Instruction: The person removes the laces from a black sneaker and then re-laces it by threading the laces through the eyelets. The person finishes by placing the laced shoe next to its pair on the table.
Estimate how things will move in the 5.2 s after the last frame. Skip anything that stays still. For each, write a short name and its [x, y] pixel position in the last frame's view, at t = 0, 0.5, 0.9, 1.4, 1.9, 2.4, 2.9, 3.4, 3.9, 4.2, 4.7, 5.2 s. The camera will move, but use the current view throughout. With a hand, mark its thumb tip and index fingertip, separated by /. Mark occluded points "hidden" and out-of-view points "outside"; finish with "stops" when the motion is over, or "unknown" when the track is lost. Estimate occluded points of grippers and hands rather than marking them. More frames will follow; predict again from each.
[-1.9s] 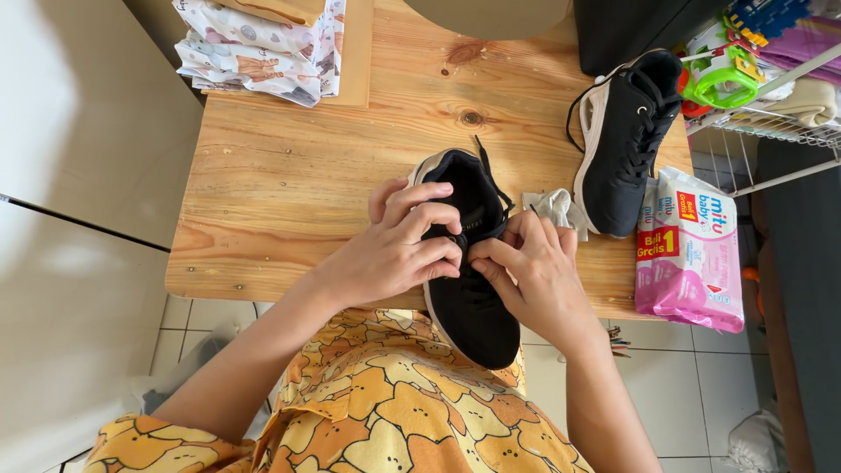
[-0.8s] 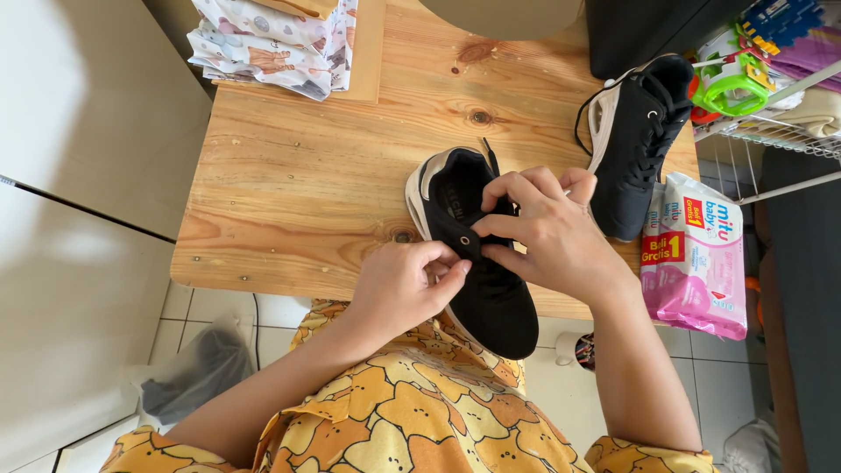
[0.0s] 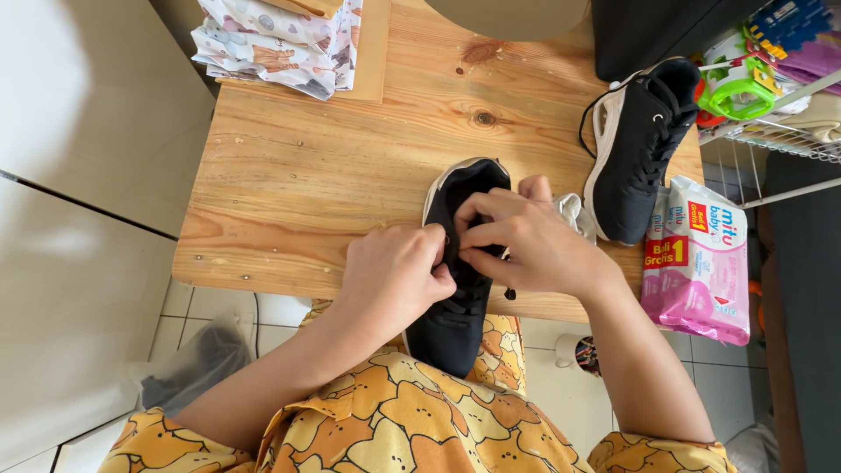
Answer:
black sneaker with white sole: [459, 269] [453, 269] [444, 262] [446, 258] [455, 256] [462, 259] [459, 259] [464, 260] [469, 265] stops
black shoelace: [460, 286] [456, 286] [441, 275] [485, 273] [501, 261] [498, 262] [505, 253] [510, 259] [514, 267] [498, 272] [497, 269] [503, 260]
left hand: [443, 268]/[428, 263] [434, 269]/[419, 261] [427, 238]/[453, 208] [431, 216]/[465, 200] [441, 236]/[463, 213] [466, 265]/[468, 255] [468, 266]/[468, 252] [478, 272]/[472, 258] [491, 280]/[471, 269] [488, 283]/[481, 283] [486, 290]/[480, 288] [489, 277]/[481, 273]
right hand: [469, 267]/[471, 261] [457, 269]/[464, 254] [457, 242]/[461, 237] [474, 216]/[481, 213] [501, 212]/[501, 195] [491, 275]/[508, 266] [504, 269]/[517, 240] [499, 271]/[517, 247] [507, 277]/[523, 252] [516, 275]/[528, 253] [516, 267]/[527, 245] [515, 260]/[526, 241]

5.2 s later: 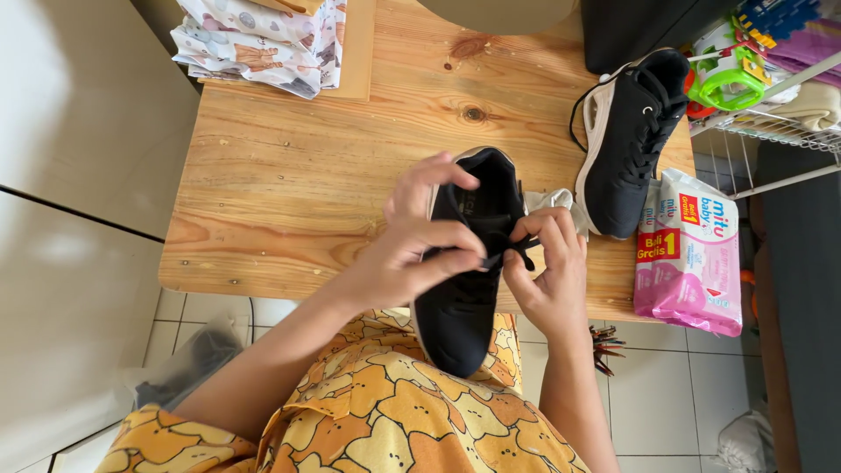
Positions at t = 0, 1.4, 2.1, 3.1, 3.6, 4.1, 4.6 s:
black shoelace: [497, 256] [416, 212] [732, 241] [741, 300] [631, 319] [533, 261] [533, 264]
left hand: [483, 273]/[474, 269] [378, 191]/[393, 185] [705, 271]/[699, 254] [668, 288]/[687, 264] [495, 230]/[486, 237] [501, 225]/[488, 229] [489, 245]/[494, 235]
right hand: [510, 255]/[520, 236] [496, 238]/[509, 215] [628, 250]/[666, 217] [778, 277]/[755, 227] [800, 302]/[799, 284] [525, 257]/[530, 252] [520, 254]/[526, 255]

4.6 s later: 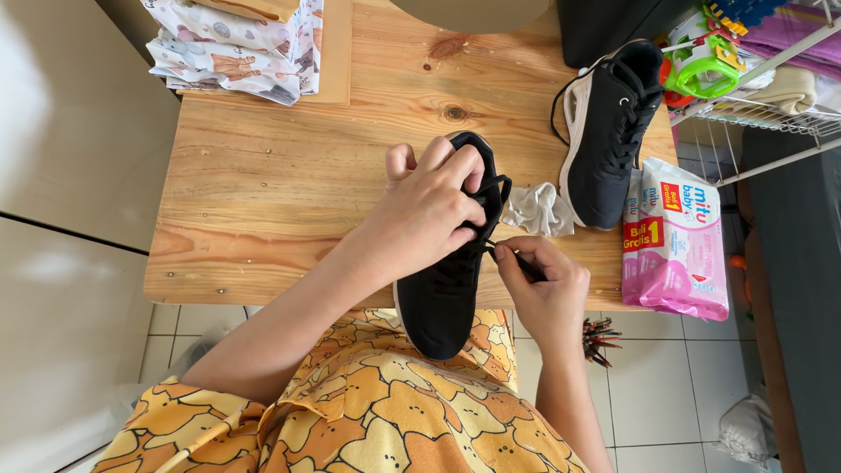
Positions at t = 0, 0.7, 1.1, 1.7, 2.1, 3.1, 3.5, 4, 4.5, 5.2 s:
black sneaker with white sole: [447, 250] [443, 243] [438, 236] [431, 236] [433, 239] [433, 243] [442, 255] [442, 256] [445, 256] [447, 249]
black shoelace: [515, 258] [487, 217] [343, 107] [368, 180] [429, 194] [436, 204] [446, 211] [452, 216] [471, 184] [389, 227]
left hand: [470, 241]/[474, 231] [453, 202]/[445, 205] [121, 17]/[98, 1] [375, 133]/[356, 65] [426, 214]/[426, 201] [434, 219]/[441, 205] [435, 238]/[440, 223] [439, 242]/[448, 234] [449, 178]/[465, 164] [357, 191]/[366, 184]
right hand: [502, 249]/[508, 249] [487, 220]/[491, 216] [485, 218]/[489, 215] [466, 225]/[477, 209] [465, 220]/[473, 209] [473, 217]/[485, 211] [469, 217]/[474, 210] [467, 212]/[472, 203] [489, 191]/[488, 210] [430, 290]/[426, 273]

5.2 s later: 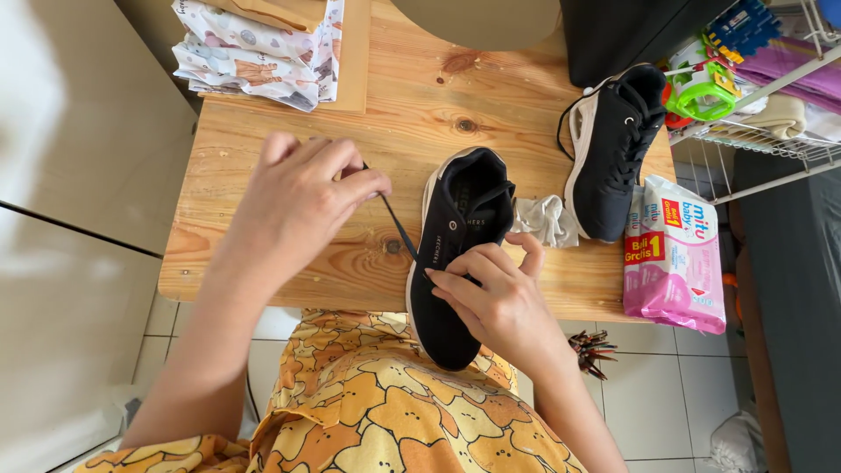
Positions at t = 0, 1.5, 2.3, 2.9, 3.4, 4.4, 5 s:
black shoelace: [402, 231] [412, 287] [400, 284] [571, 162] [518, 155] [468, 268] [467, 266]
left hand: [372, 196]/[381, 189] [440, 239]/[436, 258] [463, 203]/[454, 200] [460, 214]/[444, 216] [465, 258]/[461, 240] [462, 261]/[457, 242] [456, 256]/[452, 246]
right hand: [439, 295]/[436, 278] [470, 233]/[472, 221] [476, 225]/[478, 213] [717, 87]/[723, 84] [556, 131]/[562, 126] [471, 239]/[479, 228] [469, 245]/[473, 228]

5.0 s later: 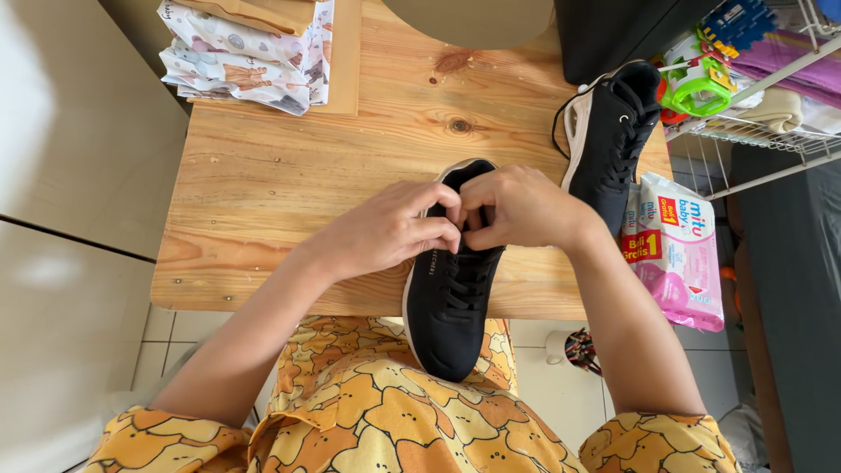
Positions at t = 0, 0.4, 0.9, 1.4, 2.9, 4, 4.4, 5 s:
black sneaker with white sole: [453, 269] [441, 265] [447, 264] [460, 258] [468, 255] [467, 257] [467, 256] [457, 251]
black shoelace: [463, 265] [454, 249] [458, 246] [493, 244] [587, 219] [574, 273] [550, 268] [365, 129]
left hand: [450, 256]/[447, 246] [441, 244]/[454, 224] [435, 240]/[447, 212] [440, 243]/[459, 226] [488, 222]/[486, 222] [493, 230]/[491, 222] [490, 217]/[482, 205] [210, 70]/[217, 63]
right hand: [464, 244]/[468, 228] [462, 218]/[466, 212] [465, 215]/[455, 193] [510, 245]/[525, 237] [684, 204]/[680, 199] [535, 232]/[537, 226] [495, 245]/[507, 204] [485, 240]/[493, 205]

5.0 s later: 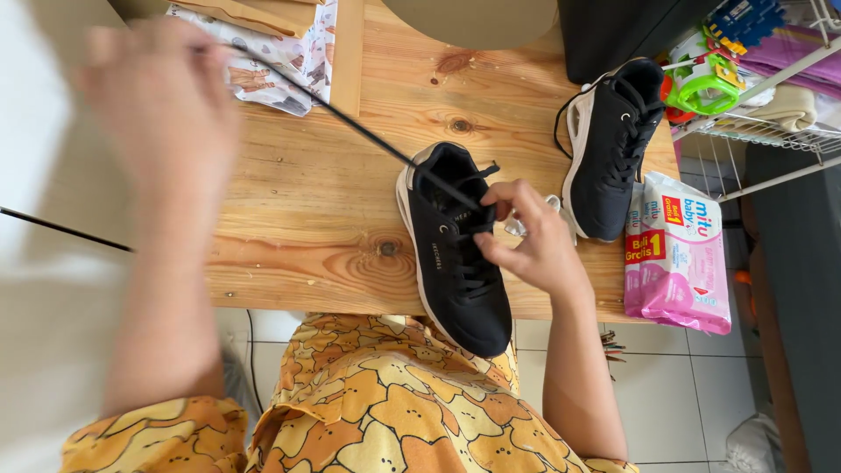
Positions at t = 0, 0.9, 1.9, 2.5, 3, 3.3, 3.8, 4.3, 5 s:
black sneaker with white sole: [456, 250] [457, 246] [452, 255] [438, 248] [438, 239] [440, 234] [441, 190] [441, 174] [445, 167]
black sneaker with white sole: [611, 148] [611, 148] [611, 148] [611, 148] [611, 148] [611, 148] [611, 148] [596, 150] [513, 160]
black shoelace: [361, 129] [361, 172] stops
crumpled white wipe: [552, 208] [552, 208] [552, 208] [530, 209] [517, 209] [488, 205] [626, 187] [618, 160] [545, 184]
left hand: [209, 72]/[215, 65] [480, 215]/[436, 201] [447, 225]/[437, 213] [434, 208]/[430, 196] [461, 243]/[407, 166] [461, 235]/[417, 164] [457, 186]/[419, 124] [450, 241]/[398, 141] [453, 261]/[405, 142]
right hand: [483, 239]/[491, 203] [480, 216]/[466, 194] [466, 203]/[477, 207] [491, 196]/[492, 189] [518, 217]/[526, 199] [486, 214]/[488, 207] [637, 203]/[651, 192] [603, 159]/[641, 152] [529, 193]/[554, 146]

